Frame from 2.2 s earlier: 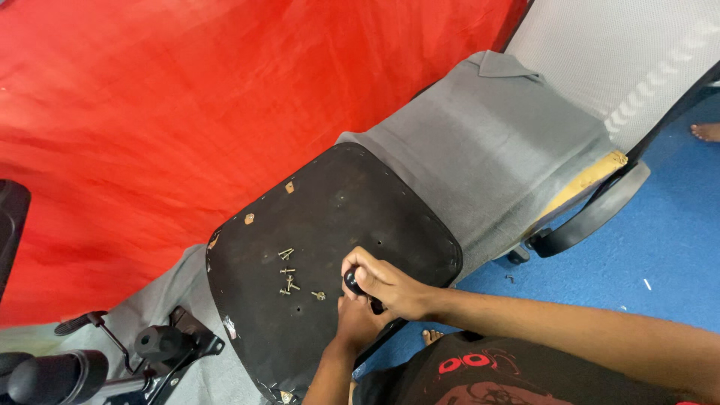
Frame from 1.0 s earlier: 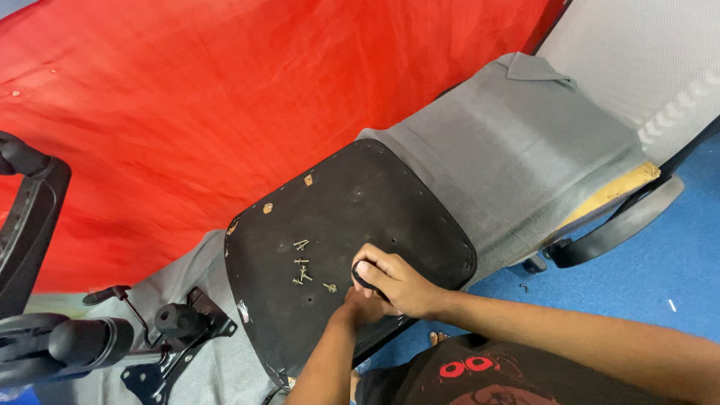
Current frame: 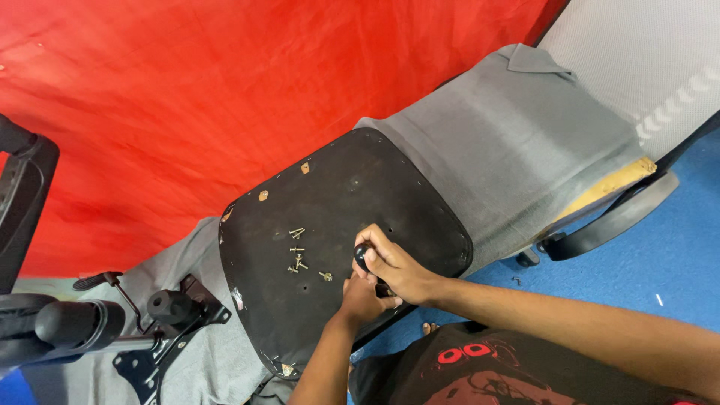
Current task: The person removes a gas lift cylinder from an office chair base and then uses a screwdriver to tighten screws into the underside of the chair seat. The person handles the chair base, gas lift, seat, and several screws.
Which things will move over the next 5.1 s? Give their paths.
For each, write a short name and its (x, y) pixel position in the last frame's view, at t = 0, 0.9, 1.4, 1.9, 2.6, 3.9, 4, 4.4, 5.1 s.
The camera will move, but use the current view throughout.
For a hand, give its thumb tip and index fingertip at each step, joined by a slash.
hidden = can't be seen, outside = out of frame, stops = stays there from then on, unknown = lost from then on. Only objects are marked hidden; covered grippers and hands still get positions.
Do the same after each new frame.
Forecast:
black-handled screwdriver: (363, 256) (367, 272) (379, 274) (380, 268) (380, 254) (378, 280) (374, 283) (409, 273) (424, 269)
left hand: (399, 304)/(384, 264) (383, 293)/(392, 271) (390, 290)/(386, 265) (399, 276)/(390, 247) (397, 275)/(396, 250) (403, 290)/(393, 273) (397, 298)/(388, 283) (378, 294)/(377, 304) (387, 284)/(396, 288)
right hand: (363, 249)/(358, 256) (372, 262)/(348, 260) (353, 279)/(366, 284) (359, 269)/(378, 269) (359, 270)/(372, 262) (378, 283)/(373, 269) (376, 278)/(372, 277) (416, 271)/(406, 264) (427, 270)/(421, 257)

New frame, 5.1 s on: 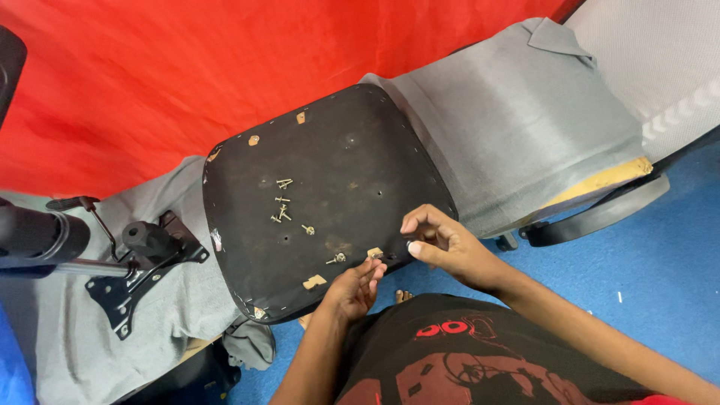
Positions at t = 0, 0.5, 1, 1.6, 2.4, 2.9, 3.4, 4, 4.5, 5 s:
black-handled screwdriver: (409, 247) (388, 251) (383, 247) (385, 243) (384, 243) (385, 242) (388, 236) (383, 243) (384, 243) (379, 248)
right hand: (412, 249)/(409, 235) (394, 257)/(393, 243) (388, 260)/(376, 243) (395, 251)/(387, 237) (390, 258)/(385, 242) (390, 263)/(385, 242) (398, 241)/(390, 227) (390, 260)/(384, 240) (392, 252)/(381, 236) (387, 264)/(376, 244)

